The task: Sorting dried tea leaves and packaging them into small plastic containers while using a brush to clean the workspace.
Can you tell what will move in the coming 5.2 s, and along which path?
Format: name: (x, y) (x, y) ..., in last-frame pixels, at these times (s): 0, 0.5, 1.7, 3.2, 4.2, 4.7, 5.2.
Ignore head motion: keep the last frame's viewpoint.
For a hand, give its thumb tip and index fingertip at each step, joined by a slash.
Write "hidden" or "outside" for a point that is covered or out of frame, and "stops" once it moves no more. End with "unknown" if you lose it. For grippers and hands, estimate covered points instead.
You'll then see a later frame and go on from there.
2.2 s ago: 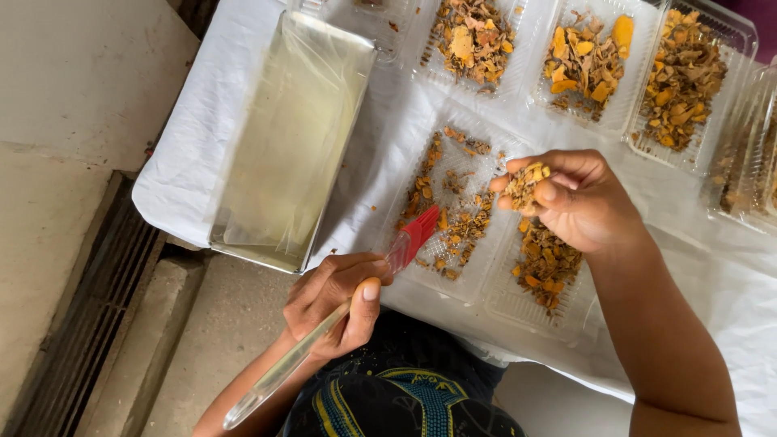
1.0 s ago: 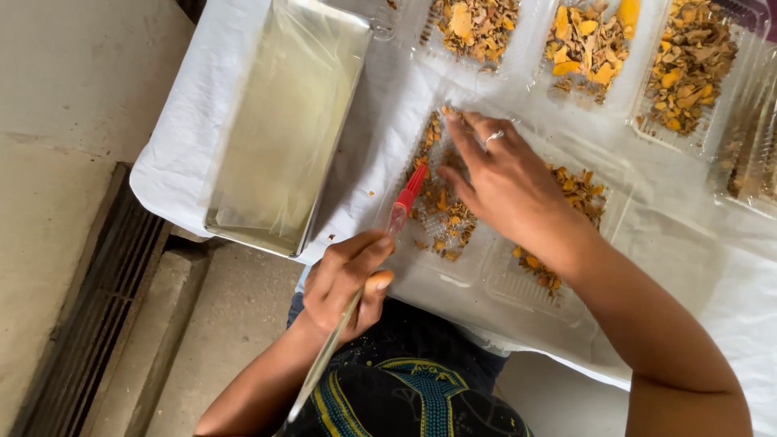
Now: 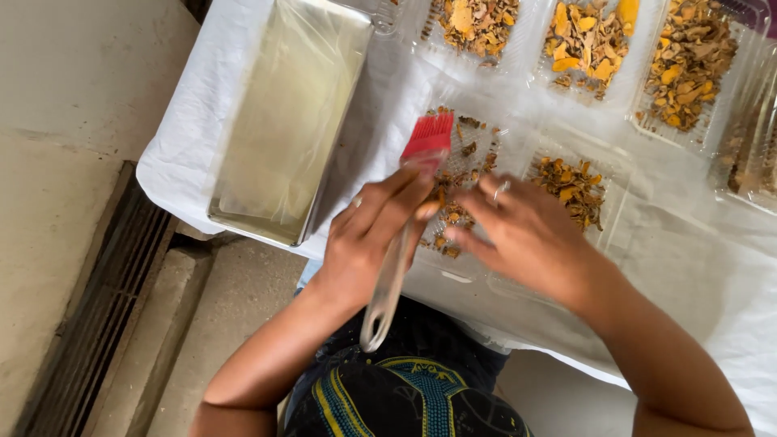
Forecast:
red silicone brush with clear handle: (403, 225) (447, 221) (444, 217) (437, 251) (409, 281) (392, 311) (348, 283)
left hand: (431, 207)/(430, 184) (491, 197)/(485, 184) (478, 200)/(479, 185) (466, 233)/(467, 222) (430, 257)/(426, 240) (419, 284)/(415, 263) (368, 258)/(370, 241)
right hand: (450, 226)/(459, 201) (440, 296)/(452, 241) (441, 294)/(474, 269) (447, 295)/(469, 277) (443, 294)/(452, 269) (465, 265)/(475, 236) (432, 236)/(434, 220)

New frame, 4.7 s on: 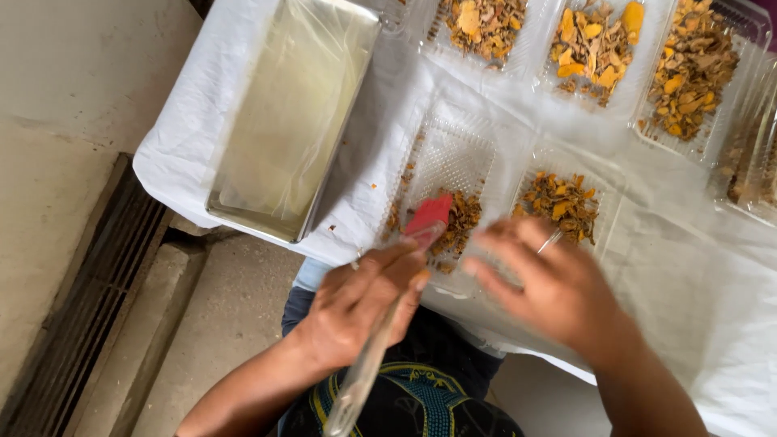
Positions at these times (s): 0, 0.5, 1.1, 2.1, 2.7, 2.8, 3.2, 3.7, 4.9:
red silicone brush with clear handle: (392, 310) (350, 280) (347, 277) (373, 285) (376, 263) (372, 264) (355, 268) (360, 278) (386, 287)
clump of dried orange-brown flakes: (460, 212) (459, 211) (458, 209) (484, 186) (490, 207) (491, 207) (563, 25) hidden hidden
left hand: (421, 284)/(417, 263) (371, 255)/(373, 239) (370, 259)/(371, 240) (388, 276)/(400, 260) (387, 256)/(400, 251) (389, 252)/(401, 250) (379, 255)/(389, 249) (378, 265)/(386, 256) (419, 263)/(421, 244)
right hand: (466, 267)/(476, 239) (432, 237)/(435, 221) (489, 242)/(451, 210) (495, 196)/(487, 173) (500, 212)/(490, 190) (503, 212)/(492, 190) (569, 35)/(568, 19) outside (490, 242)/(488, 211)

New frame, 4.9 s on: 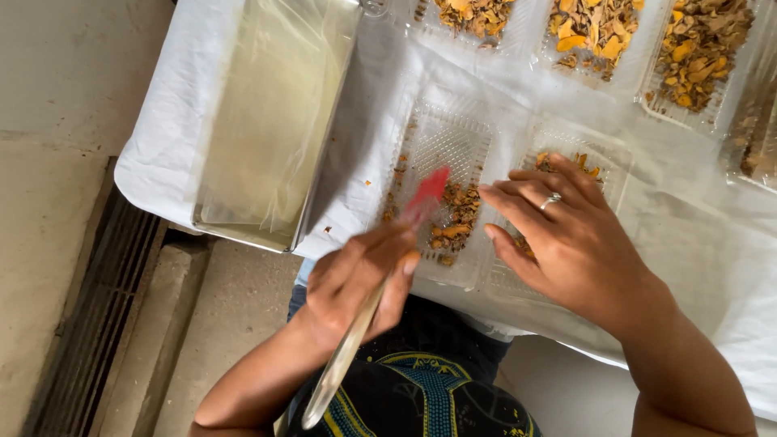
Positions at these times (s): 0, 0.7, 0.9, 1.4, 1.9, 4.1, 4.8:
red silicone brush with clear handle: (380, 285) (430, 278) (380, 297) (329, 293) (330, 295) (329, 304) (410, 272)
pinch of dried crumbs: hidden hidden (457, 227) (432, 232) (431, 230) hidden hidden
left hand: (414, 258)/(414, 238) (459, 265)/(457, 251) (414, 276)/(415, 252) (359, 272)/(365, 250) (359, 275)/(363, 253) (356, 293)/(353, 272) (436, 268)/(436, 243)
right hand: (488, 227)/(485, 195) (492, 229)/(490, 195) (452, 264)/(468, 190) (440, 243)/(436, 215) (464, 238)/(440, 228) (482, 14)/(486, 17) (483, 246)/(468, 201)

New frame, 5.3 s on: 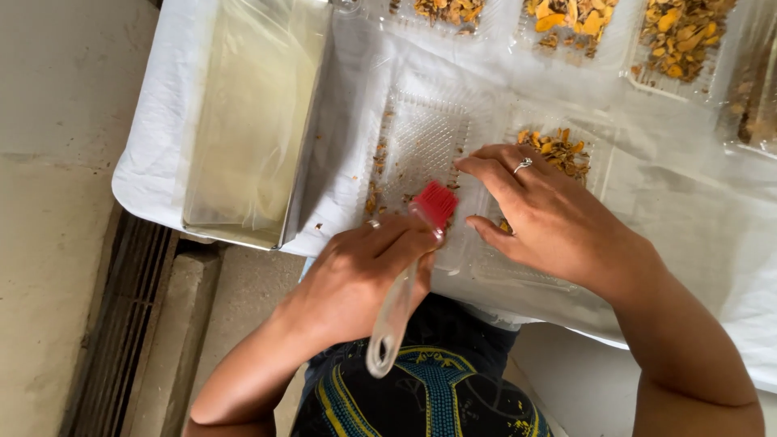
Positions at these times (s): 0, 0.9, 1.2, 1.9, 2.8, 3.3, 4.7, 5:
red silicone brush with clear handle: (409, 271) (284, 301) (275, 302) (271, 305) (272, 304) (288, 304) (333, 259) (337, 278)
pinch of dried crumbs: hidden hidden hidden hidden (414, 217) (420, 196) hidden hidden
left hand: (424, 254)/(432, 242) (307, 288)/(310, 262) (295, 287)/(301, 267) (292, 286)/(300, 265) (295, 284)/(300, 264) (314, 289)/(318, 269) (357, 246)/(357, 227) (355, 271)/(354, 251)
right hand: (468, 220)/(461, 168) (399, 233)/(390, 200) (388, 228)/(375, 197) (391, 215)/(390, 211) (454, 231)/(413, 231) (436, 203)/(424, 196) outside (532, 166)/(496, 153)

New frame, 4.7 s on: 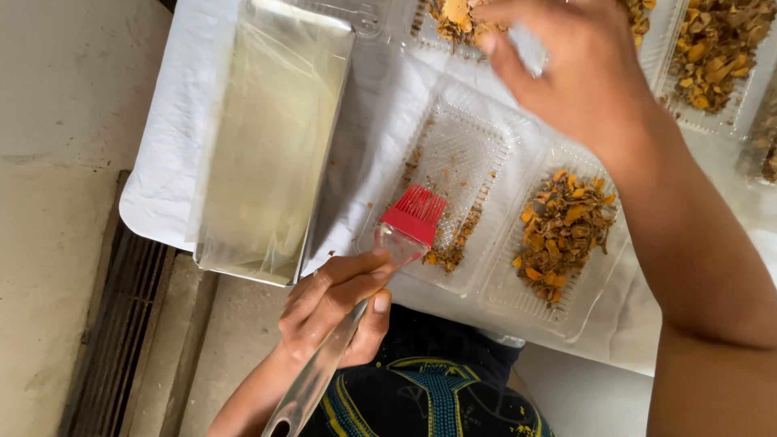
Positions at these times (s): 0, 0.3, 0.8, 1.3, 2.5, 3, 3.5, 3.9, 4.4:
red silicone brush with clear handle: (357, 311) (361, 332) (366, 361) (356, 400) (377, 354) (362, 347) (381, 350) (381, 349) (417, 347)
open clear plastic clamshell container: (505, 211) (505, 211) (546, 263) (555, 279) (520, 229) stops
small dried orange piece: hidden hidden hidden hidden hidden hidden (487, 221) (492, 212) (523, 208)
left hand: (382, 298)/(381, 276) (379, 325)/(378, 302) (384, 354)/(389, 332) (376, 398)/(379, 368) (404, 343)/(406, 321) (388, 336)/(386, 313) (418, 329)/(420, 309) (414, 329)/(416, 310) (445, 337)/(452, 320)
right hand: (490, 34)/(484, 17) (554, 201)/(517, 187) (575, 262)/(576, 239) (562, 308)/(581, 270) (583, 237)/(590, 214) (485, 226)/(487, 200) (494, 217)/(490, 212) (500, 214)/(498, 207) (523, 217)/(520, 206)

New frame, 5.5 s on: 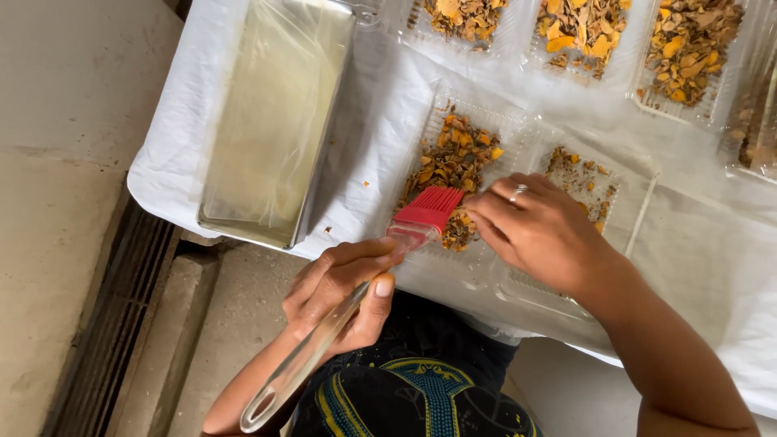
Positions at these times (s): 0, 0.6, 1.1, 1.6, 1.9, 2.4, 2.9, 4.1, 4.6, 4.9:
red silicone brush with clear handle: (358, 296) (372, 307) (394, 291) (369, 281) (361, 284) (410, 311) (363, 299) (375, 293) (369, 293) (385, 297)
thin curled dried strip: hidden (502, 199) (526, 222) hidden hidden hidden (565, 256) stops
flat dried orange slice: hidden hidden hidden (488, 203) (480, 205) (485, 195) (553, 202) (563, 229) hidden hidden
small dried brown piece: hidden hidden hidden hidden hidden hidden hidden hidden (462, 195) (476, 185)
left hand: (388, 278)/(389, 260) (392, 303)/(390, 281) (424, 270)/(423, 271) (396, 262)/(399, 250) (388, 264)/(392, 252) (430, 307)/(431, 293) (389, 285)/(388, 268) (399, 283)/(393, 263) (390, 280)/(389, 264) (408, 287)/(402, 266)
right hand: (472, 212)/(472, 207) (509, 203)/(514, 196) (539, 217)/(539, 207) (523, 211)/(529, 185) (492, 210)/(500, 202) (498, 201)/(493, 197) (544, 216)/(558, 200) (563, 208)/(565, 202) (466, 193)/(480, 186) (485, 192)/(477, 186)

